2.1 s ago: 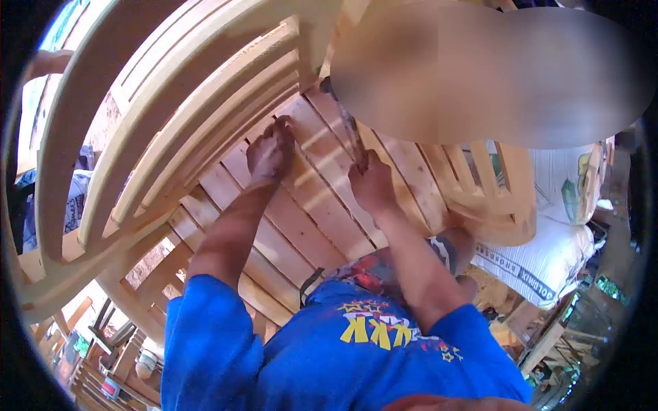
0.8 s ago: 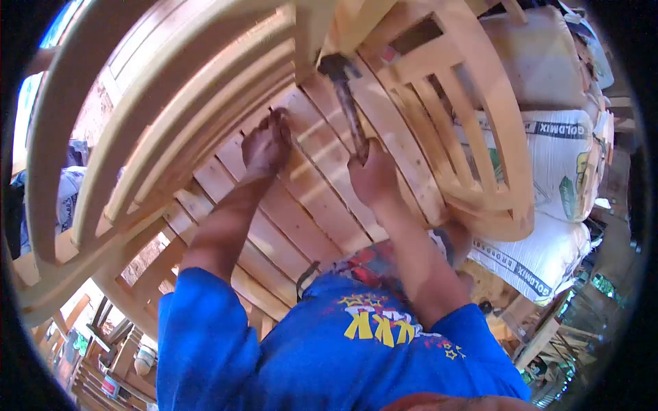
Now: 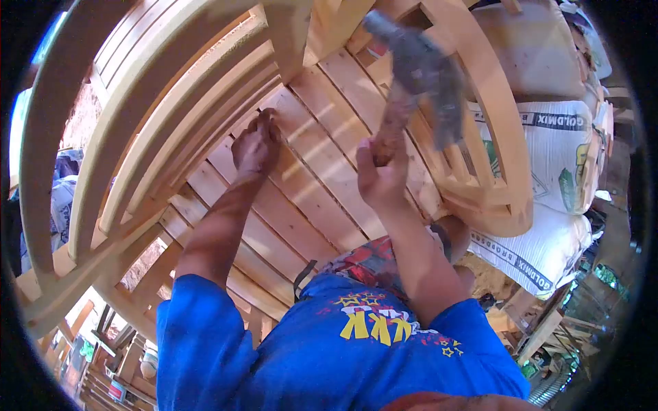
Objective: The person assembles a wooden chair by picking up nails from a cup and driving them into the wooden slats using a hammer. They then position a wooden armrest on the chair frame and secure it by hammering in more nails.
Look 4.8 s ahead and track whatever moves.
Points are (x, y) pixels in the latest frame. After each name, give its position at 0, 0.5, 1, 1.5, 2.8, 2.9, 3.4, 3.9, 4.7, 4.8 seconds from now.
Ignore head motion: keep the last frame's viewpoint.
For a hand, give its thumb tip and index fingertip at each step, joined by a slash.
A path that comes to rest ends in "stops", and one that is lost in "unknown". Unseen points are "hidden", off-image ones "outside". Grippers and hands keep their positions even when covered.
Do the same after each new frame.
claw hammer with wooden handle: (401, 103) (343, 102) (372, 159) (400, 214) (420, 207) stops
left hand: (272, 123)/(271, 112) (272, 124)/(271, 113) (282, 123)/(278, 104) (334, 103)/(321, 85) (276, 199)/(275, 178) (278, 198)/(276, 176) (278, 195)/(269, 181) (425, 293)/(433, 251) (426, 266)/(421, 272) (419, 267)/(412, 275)
right hand: (362, 145)/(370, 142) (342, 146)/(351, 135) (380, 208)/(389, 195) (404, 257)/(408, 250) (473, 174)/(478, 157) (479, 171)/(482, 156) (417, 262)/(422, 234) (410, 301)/(418, 281) (422, 302)/(425, 292) (424, 299)/(428, 289)

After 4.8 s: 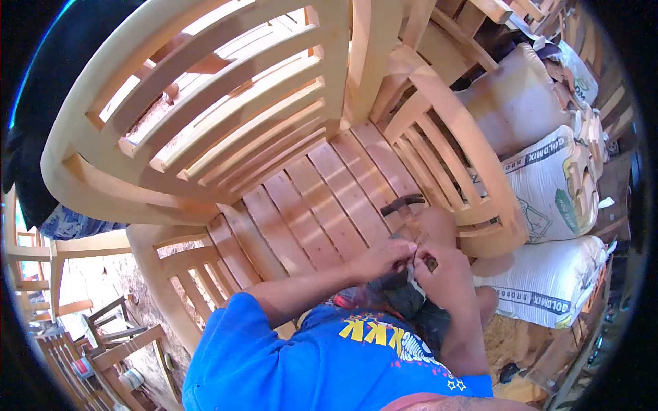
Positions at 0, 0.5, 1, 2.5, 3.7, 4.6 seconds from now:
claw hammer with wooden handle: (411, 223) (411, 223) (411, 223) (411, 223) (411, 223) (399, 230)
left hand: (414, 247)/(411, 262) (404, 244)/(408, 248) (370, 213)/(373, 216) (359, 195)/(381, 213) (376, 240)/(376, 243) (310, 157)/(309, 152)
right hand: (418, 263)/(421, 258) (407, 260)/(412, 259) (435, 247)/(437, 242) (435, 256)/(438, 237) (382, 240)/(386, 233) (399, 247)/(408, 220)

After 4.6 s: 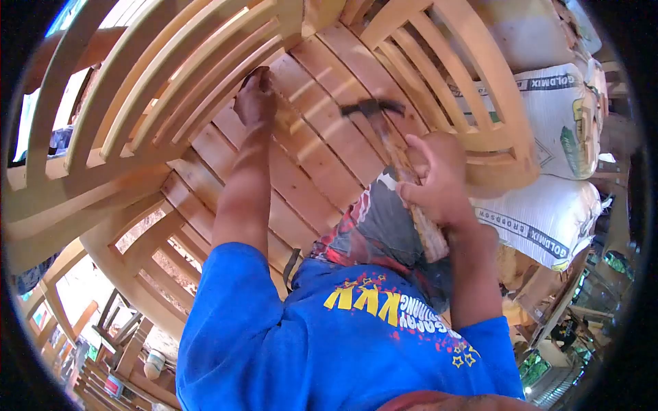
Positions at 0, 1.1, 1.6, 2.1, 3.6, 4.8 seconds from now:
claw hammer with wooden handle: (399, 162) (305, 100) (313, 100) (299, 99) (301, 116) (305, 116)
left hand: (266, 75)/(265, 69) (265, 76)/(268, 70) (268, 76)/(268, 71) (233, 119)/(229, 115) stops
right hand: (401, 186)/(409, 148) (295, 118)/(306, 117) (296, 119)/(309, 122) (290, 120)/(300, 125) (276, 138)/(286, 140) (275, 139)/(281, 139)

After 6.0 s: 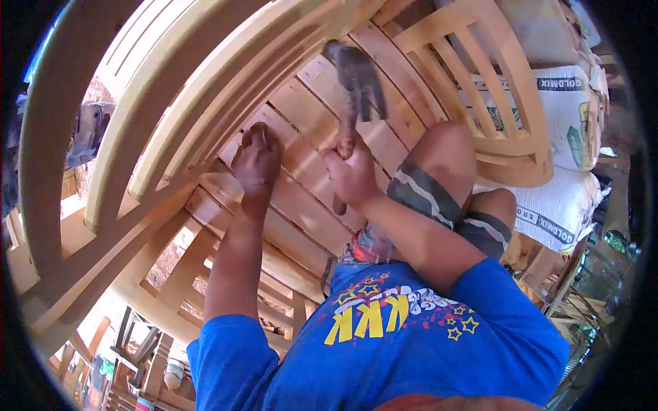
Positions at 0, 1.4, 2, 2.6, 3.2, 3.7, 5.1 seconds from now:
claw hammer with wooden handle: (349, 123) (357, 106) (345, 99) (363, 106) (354, 148) (360, 150) (453, 149)
left hand: (269, 131)/(262, 128) (269, 131)/(260, 127) (269, 124)/(261, 122) (270, 132)/(261, 127) (269, 133)/(261, 127) (335, 162)/(336, 151) (365, 151)/(365, 146)
right hand: (324, 151)/(330, 148) (340, 125)/(343, 128) (335, 123)/(342, 120) (344, 136)/(351, 135) (346, 173)/(353, 168) (356, 183)/(364, 167) (451, 173)/(446, 160)

